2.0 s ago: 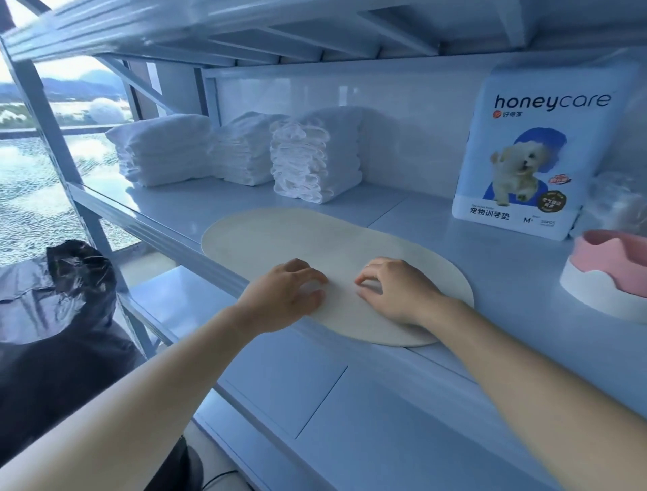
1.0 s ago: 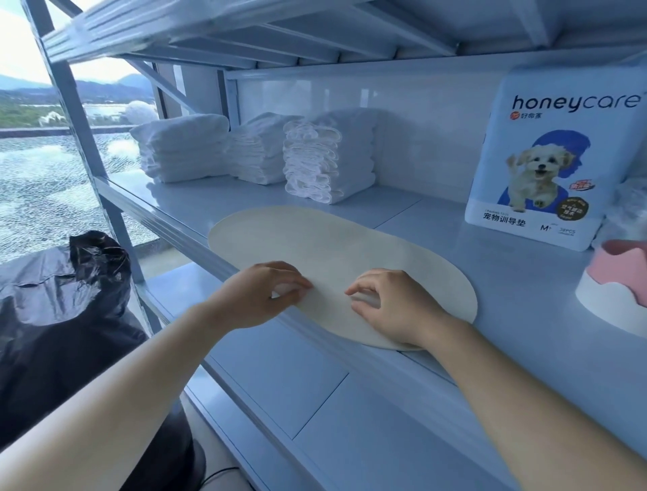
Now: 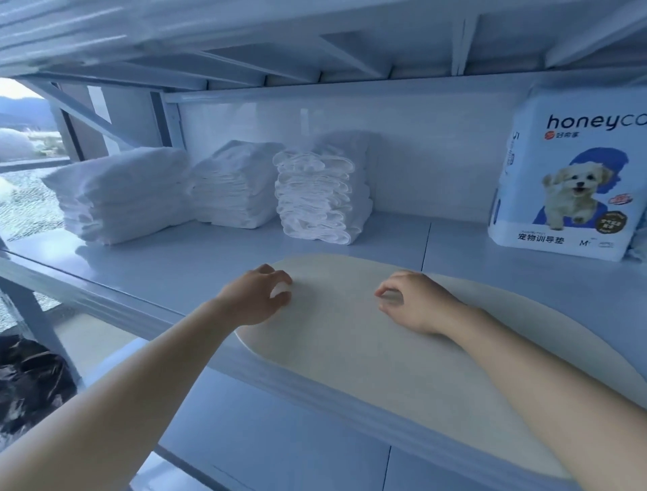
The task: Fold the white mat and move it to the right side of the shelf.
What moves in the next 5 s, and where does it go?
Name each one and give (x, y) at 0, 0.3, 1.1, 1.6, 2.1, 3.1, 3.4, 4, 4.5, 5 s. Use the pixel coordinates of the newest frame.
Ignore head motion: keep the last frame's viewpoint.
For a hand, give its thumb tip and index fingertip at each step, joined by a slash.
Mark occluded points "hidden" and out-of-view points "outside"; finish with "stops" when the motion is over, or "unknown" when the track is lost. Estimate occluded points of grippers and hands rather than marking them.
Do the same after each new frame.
cream oval mat: (404, 344) (405, 348) (388, 339) (392, 340) (395, 326) (383, 304) (384, 304) (405, 295) (416, 314) (407, 308)
left hand: (289, 292)/(292, 282) (302, 278)/(295, 259) (425, 286)/(436, 278) (454, 277)/(451, 268) (455, 254)/(450, 252) (383, 257)/(394, 241) (384, 251)/(392, 234) (383, 216)/(391, 205) (383, 247)/(397, 235) (380, 242)/(392, 235)
right hand: (376, 300)/(374, 293) (388, 301)/(387, 291) (503, 321)/(506, 309) (509, 316)/(516, 292) (509, 299)/(513, 269) (437, 360)/(430, 321) (439, 364)/(426, 324) (526, 296)/(510, 298) (544, 323)/(511, 309) (521, 333)/(475, 325)

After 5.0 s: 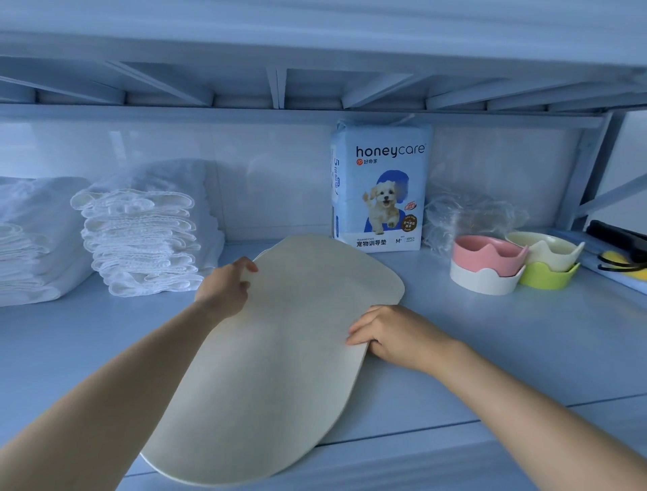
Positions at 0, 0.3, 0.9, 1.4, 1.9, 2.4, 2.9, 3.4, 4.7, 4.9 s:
cream oval mat: (283, 342) (277, 345) (306, 345) (300, 349) (301, 328) (342, 265) (382, 295) (378, 275) (382, 281) (383, 280)
left hand: (241, 279)/(252, 269) (232, 278)/(247, 270) (234, 286)/(232, 252) (232, 284)/(229, 279) (227, 266)/(224, 265) (266, 204)/(260, 164) (315, 237)/(316, 215) (346, 283)/(350, 253) (375, 304)/(370, 302) (362, 315)/(365, 300)
right hand: (379, 333)/(345, 338) (357, 335)/(339, 333) (416, 276)/(376, 269) (400, 272)/(374, 259) (343, 274)/(345, 258) (405, 220)/(396, 192) (413, 247)/(404, 223) (400, 230)/(395, 218) (410, 309)/(406, 309) (413, 313)/(403, 302)

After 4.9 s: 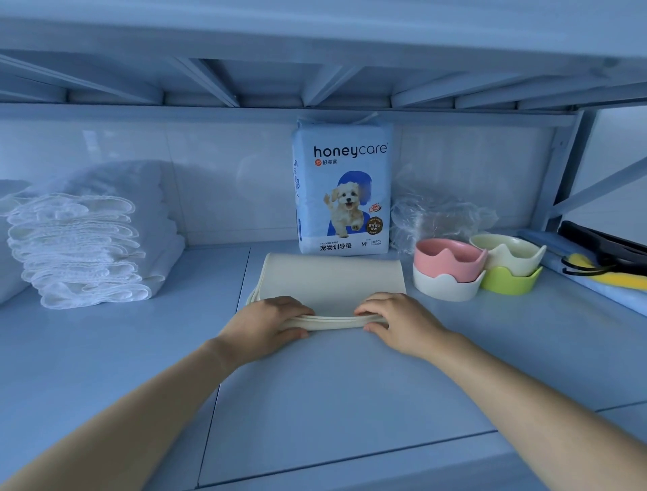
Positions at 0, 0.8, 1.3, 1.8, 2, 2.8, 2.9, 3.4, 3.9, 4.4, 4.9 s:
cream oval mat: (332, 289) (330, 300) (328, 301) (324, 298) (324, 293) (338, 291) (338, 293) (347, 302) (343, 303) (339, 308) (343, 288)
left hand: (307, 327)/(313, 310) (309, 324)/(310, 323) (299, 356)/(297, 332) (292, 336)/(303, 331) (294, 316)/(300, 319) (308, 327)/(318, 322) (320, 332)/(317, 326) (329, 290)/(328, 279) (322, 260)/(328, 252) (325, 270)/(324, 253) (328, 251)/(330, 233)
right hand: (362, 323)/(354, 312) (340, 338)/(342, 323) (334, 349)/(333, 336) (343, 353)/(336, 339) (339, 335)/(361, 342) (399, 326)/(374, 321) (392, 332)/(369, 322) (357, 299)/(355, 284) (361, 266)/(352, 253) (357, 268)/(354, 257) (364, 245)/(361, 238)

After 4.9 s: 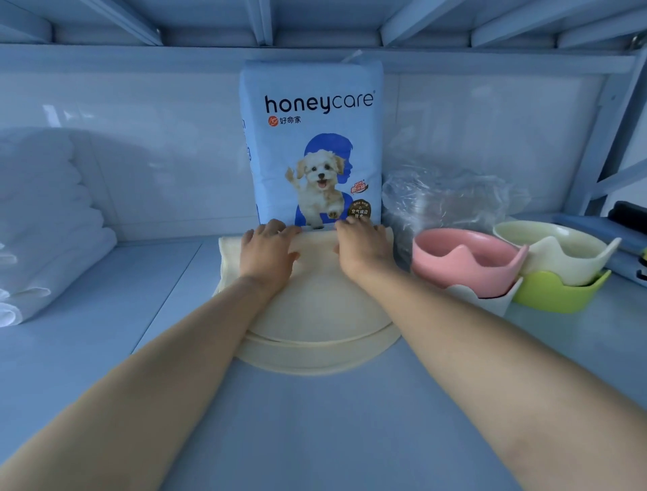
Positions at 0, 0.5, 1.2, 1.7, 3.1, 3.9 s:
cream oval mat: (313, 299) (313, 302) (317, 296) (320, 300) (337, 295) (303, 324)
left hand: (294, 247)/(297, 222) (298, 282)/(309, 276) (280, 299)/(273, 314) (296, 371)/(292, 344) (315, 362)/(303, 347) outside/(44, 472)
right hand: (345, 238)/(341, 228) (339, 278)/(329, 266) (355, 307)/(374, 319) (344, 360)/(344, 333) (338, 370)/(343, 343) (102, 484)/(90, 457)

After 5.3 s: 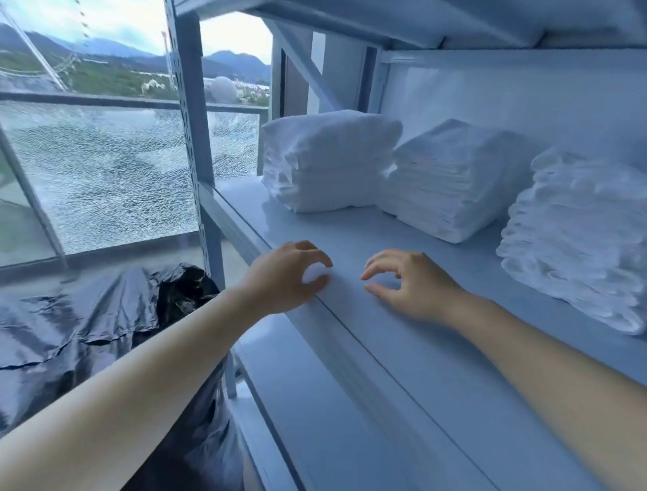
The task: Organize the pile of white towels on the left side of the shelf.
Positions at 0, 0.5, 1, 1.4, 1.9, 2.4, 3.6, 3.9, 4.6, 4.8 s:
stack of thick white towels: (330, 162) (330, 162) (323, 152) (323, 150) (309, 147) (269, 144) (270, 137) (269, 134) stops
left hand: (327, 273)/(332, 264) (295, 215)/(298, 205) (300, 212)/(306, 181) (301, 204)/(309, 180) (281, 209)/(289, 190) (242, 211)/(249, 172) (270, 205)/(276, 161) (273, 205)/(276, 154) (269, 204)/(275, 158) (287, 198)/(290, 148)
right hand: (366, 286)/(362, 282) (342, 230)/(342, 225) (337, 204)/(336, 177) (335, 202)/(331, 174) (329, 202)/(322, 172) (300, 203)/(294, 166) (302, 194)/(306, 150) (301, 194)/(306, 149) (301, 193)/(310, 151) (309, 187)/(319, 147)

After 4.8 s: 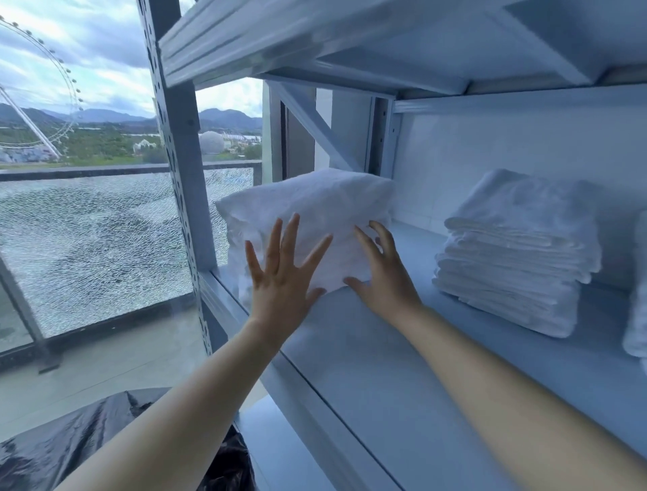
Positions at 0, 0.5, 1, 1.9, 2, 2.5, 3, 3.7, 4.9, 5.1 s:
stack of thick white towels: (303, 233) (367, 240) stops
stack of thin white towels: (519, 251) (519, 251) (511, 245) (512, 242) (511, 241) (511, 248) (515, 273) (517, 275) (424, 289) (420, 288)
left hand: (319, 293)/(321, 233) (474, 289)/(483, 227) (510, 305)/(551, 228) (497, 298)/(554, 233) (497, 295)/(557, 233) (482, 308)/(546, 246) (450, 334)/(519, 271) (470, 330)/(552, 282) (394, 361)/(436, 280) (416, 368)/(429, 303)
right hand: (345, 276)/(355, 225) (499, 281)/(505, 230) (538, 313)/(558, 239) (558, 314)/(568, 242) (564, 314)/(567, 243) (558, 334)/(558, 258) (539, 367)/(561, 287) (559, 367)/(611, 285) (458, 368)/(479, 277) (461, 375)/(483, 284)

